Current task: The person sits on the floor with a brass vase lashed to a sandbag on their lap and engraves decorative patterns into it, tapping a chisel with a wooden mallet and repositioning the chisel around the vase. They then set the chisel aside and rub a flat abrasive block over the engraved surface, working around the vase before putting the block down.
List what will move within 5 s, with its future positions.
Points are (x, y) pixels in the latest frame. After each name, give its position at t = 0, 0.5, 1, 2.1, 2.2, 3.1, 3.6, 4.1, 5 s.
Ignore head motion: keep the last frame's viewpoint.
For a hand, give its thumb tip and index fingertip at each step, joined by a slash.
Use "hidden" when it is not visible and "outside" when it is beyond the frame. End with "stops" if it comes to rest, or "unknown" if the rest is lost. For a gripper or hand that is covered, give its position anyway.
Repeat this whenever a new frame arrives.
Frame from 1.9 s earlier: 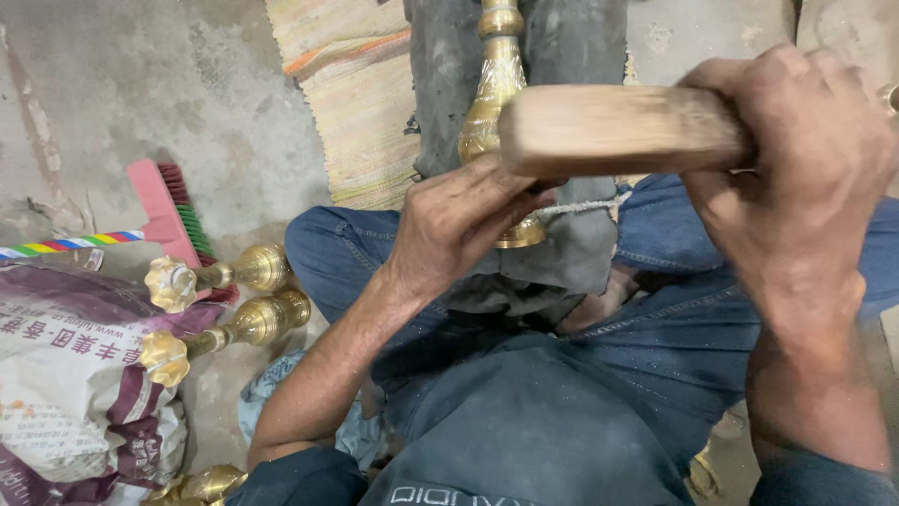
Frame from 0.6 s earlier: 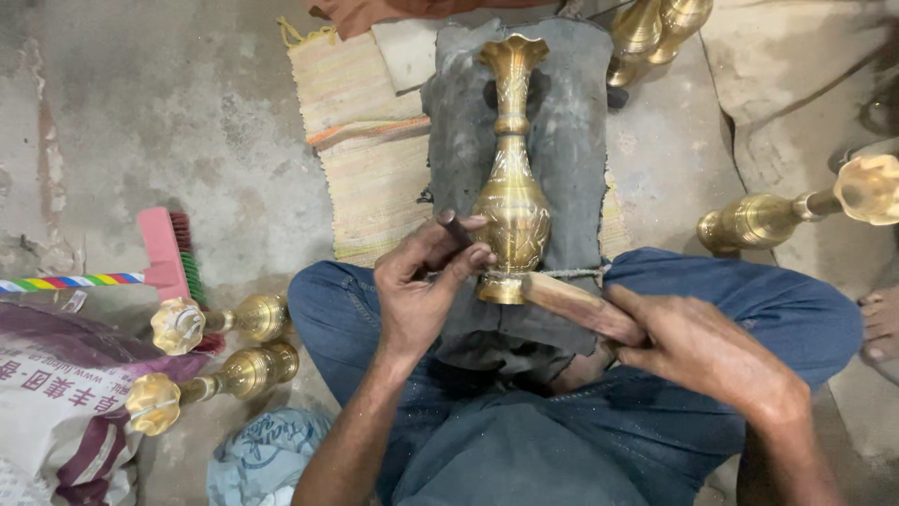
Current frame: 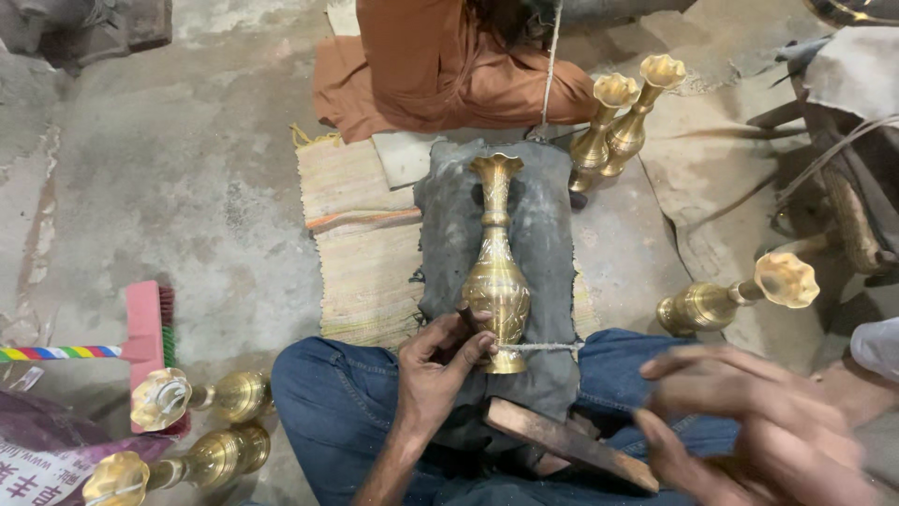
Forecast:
wooden block mallet: (572, 444) (582, 452) (582, 472) (583, 477) (583, 477) (587, 477) (583, 475) (604, 448) (570, 431)
dark metal chisel: (473, 325) (469, 324) (468, 347) (471, 347) (470, 345) (469, 335) (465, 332) (481, 348) (480, 348)
left hand: (485, 339)/(484, 317) (482, 339)/(479, 316) (483, 360)/(482, 335) (488, 362)/(485, 338) (486, 360)/(483, 336) (487, 351)/(483, 328) (484, 349)/(480, 326) (497, 370)/(492, 343) (496, 366)/(493, 341)
right hand: (631, 419)/(653, 390) (527, 455)/(510, 402) (517, 478)/(504, 425) (520, 484)/(508, 429) (521, 479)/(514, 426) (530, 482)/(528, 436) (526, 479)/(525, 434) (599, 463)/(612, 417) (558, 446)/(566, 393)

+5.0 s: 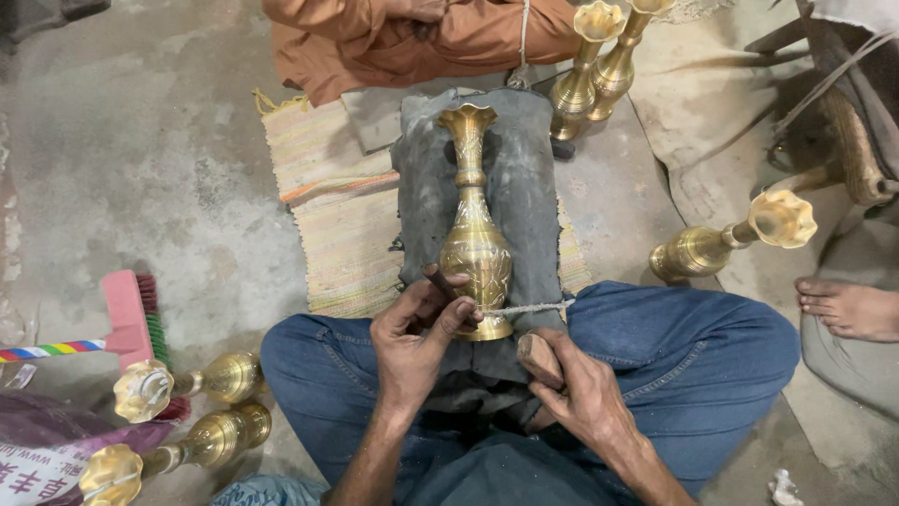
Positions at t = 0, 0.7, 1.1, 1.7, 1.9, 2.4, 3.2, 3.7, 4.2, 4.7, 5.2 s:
wooden block mallet: (545, 368) (540, 362) (541, 362) (554, 357) (552, 358) (553, 360) (575, 239) (607, 241) (600, 253) (609, 253) (594, 236)
dark metal chisel: (447, 288) (456, 289) (458, 288) (457, 277) (462, 275) (463, 274) (502, 275) (511, 281) (505, 287) (503, 289) (511, 274)
left hand: (463, 306)/(459, 281) (475, 309)/(457, 264) (473, 307)/(463, 277) (470, 294)/(462, 263) (476, 295)/(471, 264) (477, 294)/(472, 264) (501, 301)/(500, 265) (508, 304)/(503, 273) stops
right hand: (535, 383)/(541, 332) (531, 383)/(538, 327) (532, 383)/(539, 329) (551, 383)/(565, 337) (550, 385)/(563, 339) (550, 385)/(565, 339) (574, 273)/(584, 211) (586, 249)/(604, 223) (612, 269)/(606, 242) (609, 258)/(605, 237) (594, 253)/(606, 230)

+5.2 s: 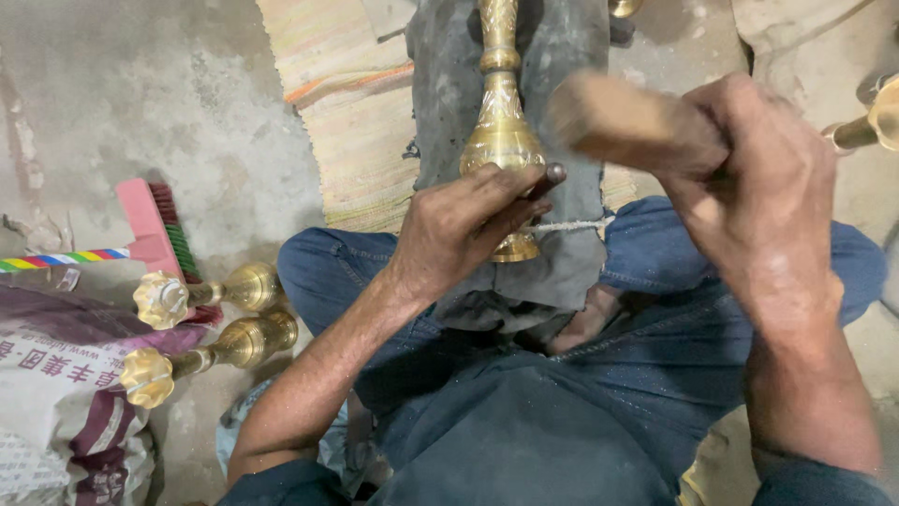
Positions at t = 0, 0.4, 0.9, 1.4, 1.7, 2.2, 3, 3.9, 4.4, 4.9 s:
wooden block mallet: (663, 132) (657, 149) (684, 114) (790, 95) (665, 122) (668, 152) (674, 162) (651, 146) (769, 77) (706, 73)
dark metal chisel: (545, 184) (535, 194) (544, 183) (542, 183) (543, 184) (532, 195) hidden (511, 167) (521, 174) (519, 166)
left hand: (538, 215)/(531, 183) (535, 218)/(537, 178) (537, 216)/(539, 172) (534, 214)/(535, 164) (531, 214)/(532, 173) (535, 214)/(537, 179) (532, 214)/(542, 174) (507, 196)/(512, 153) (517, 205)/(517, 162) (514, 197)/(516, 148)
right hand: (658, 156)/(682, 122) (665, 166)/(681, 129) (652, 155)/(695, 106) (671, 145)/(696, 121) (669, 162)/(692, 110) (667, 175)/(685, 133) (677, 164)/(682, 139) (660, 163)/(683, 135) (634, 124)/(665, 102) (644, 125)/(699, 64)

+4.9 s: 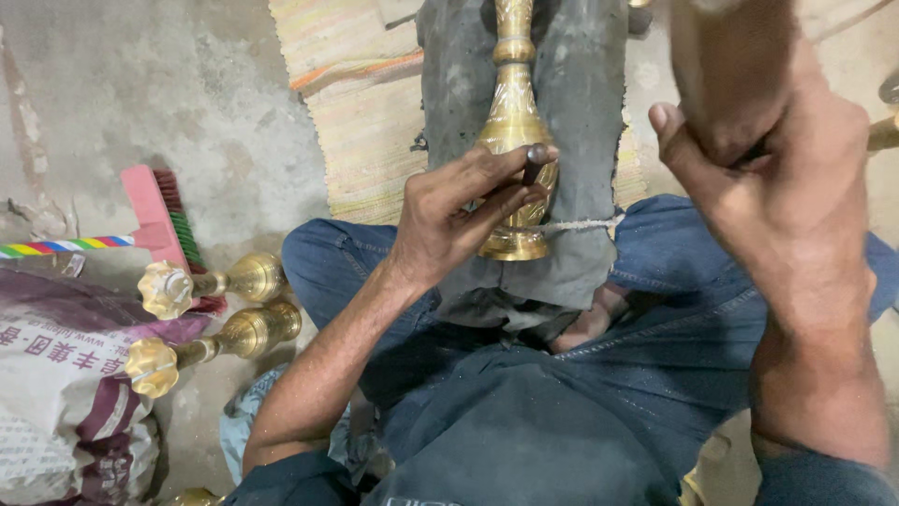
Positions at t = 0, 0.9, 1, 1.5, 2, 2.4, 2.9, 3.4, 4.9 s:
wooden block mallet: (733, 77) (665, 147) (697, 98) (666, 130) (702, 98) (669, 133) (678, 109) (657, 129) (659, 146)
dark metal chisel: (532, 167) (534, 169) (534, 169) (535, 183) (537, 169) (530, 179) (540, 165) (533, 174) (399, 203)
left hand: (525, 198)/(530, 149) (523, 199)/(530, 165) (522, 198)/(526, 158) (530, 209)/(528, 164) (524, 198)/(530, 155) (530, 197)/(541, 159) (525, 196)/(536, 153) (526, 193)/(540, 145) (426, 214)/(412, 183)
right hand: (665, 129)/(726, 68) (689, 162)/(701, 128) (691, 151)/(712, 111) (681, 146)/(715, 128) (676, 141)/(715, 109) (695, 136)/(696, 117) (661, 135)/(697, 111) (692, 161)/(701, 114) (608, 193)/(639, 164)

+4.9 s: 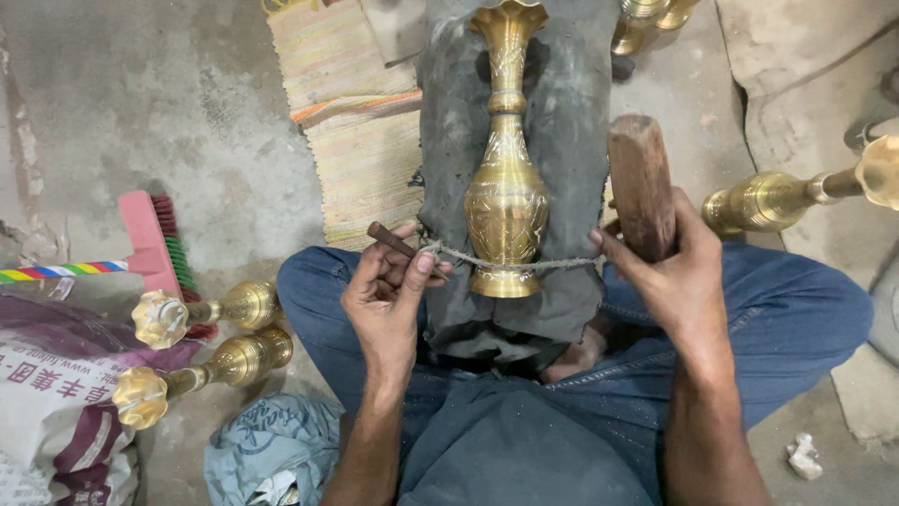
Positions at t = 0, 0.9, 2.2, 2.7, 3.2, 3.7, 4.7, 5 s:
wooden block mallet: (643, 197) (558, 169) (563, 23) (529, 0) (543, 9) (643, 33) (670, 135) (686, 224)
dark metal chisel: (399, 245) (457, 206) (450, 168) (444, 174) (455, 166) (496, 146) (553, 169) (563, 201)
left hand: (425, 256)/(411, 226) (463, 213)/(457, 189) (478, 182)/(458, 165) (475, 178)/(454, 182) (482, 176)/(461, 166) (510, 166)/(501, 128) (545, 203)/(565, 158) (548, 216)/(580, 181)
right hand: (597, 239)/(625, 212) (520, 229)/(537, 142) (556, 50)/outside (524, 18)/outside (540, 42)/outside (632, 58)/outside (677, 151)/(708, 148) (675, 180)/(699, 186)

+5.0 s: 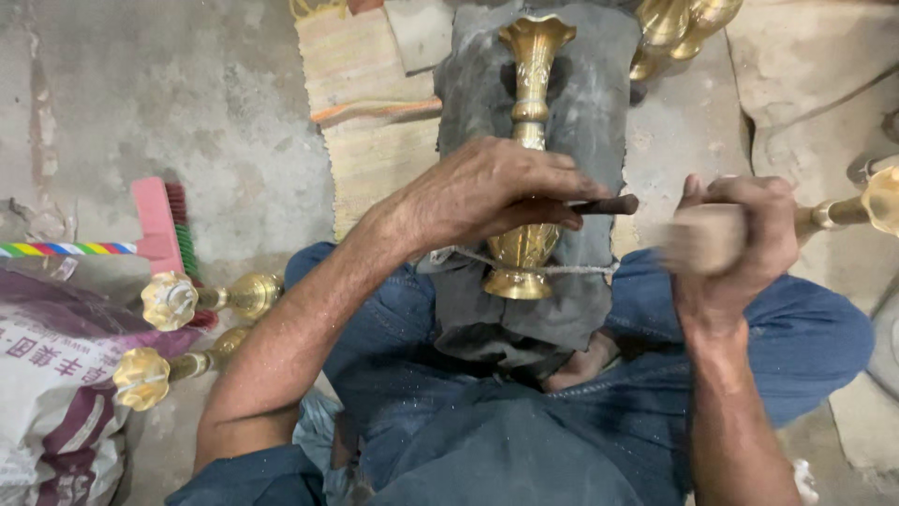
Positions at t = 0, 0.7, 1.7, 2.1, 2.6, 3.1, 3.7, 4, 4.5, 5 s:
wooden block mallet: (705, 239) (544, 159) (696, 158) (771, 156) (752, 169) (699, 134) (667, 108) (645, 65) (697, 81) (723, 90)
dark metal chisel: (590, 208) (459, 111) (593, 156) (613, 169) (618, 175) (588, 152) (532, 168) (522, 166) (488, 221) (475, 240)
left hand: (574, 222)/(608, 190) (467, 115)/(467, 83) (587, 182)/(605, 149) (603, 202)/(620, 166) (602, 203)/(617, 171) (585, 186)/(586, 150) (544, 183)/(526, 170) (539, 188)/(518, 176) (524, 203)/(512, 188) (512, 218)/(493, 209)
right hand: (696, 196)/(720, 204) (521, 227)/(574, 149) (680, 191)/(716, 149) (702, 182)/(735, 181) (701, 194)/(738, 166) (705, 159)/(738, 135) (680, 118)/(700, 84) (680, 87)/(693, 45) (698, 73)/(695, 33) (694, 85)/(700, 62)

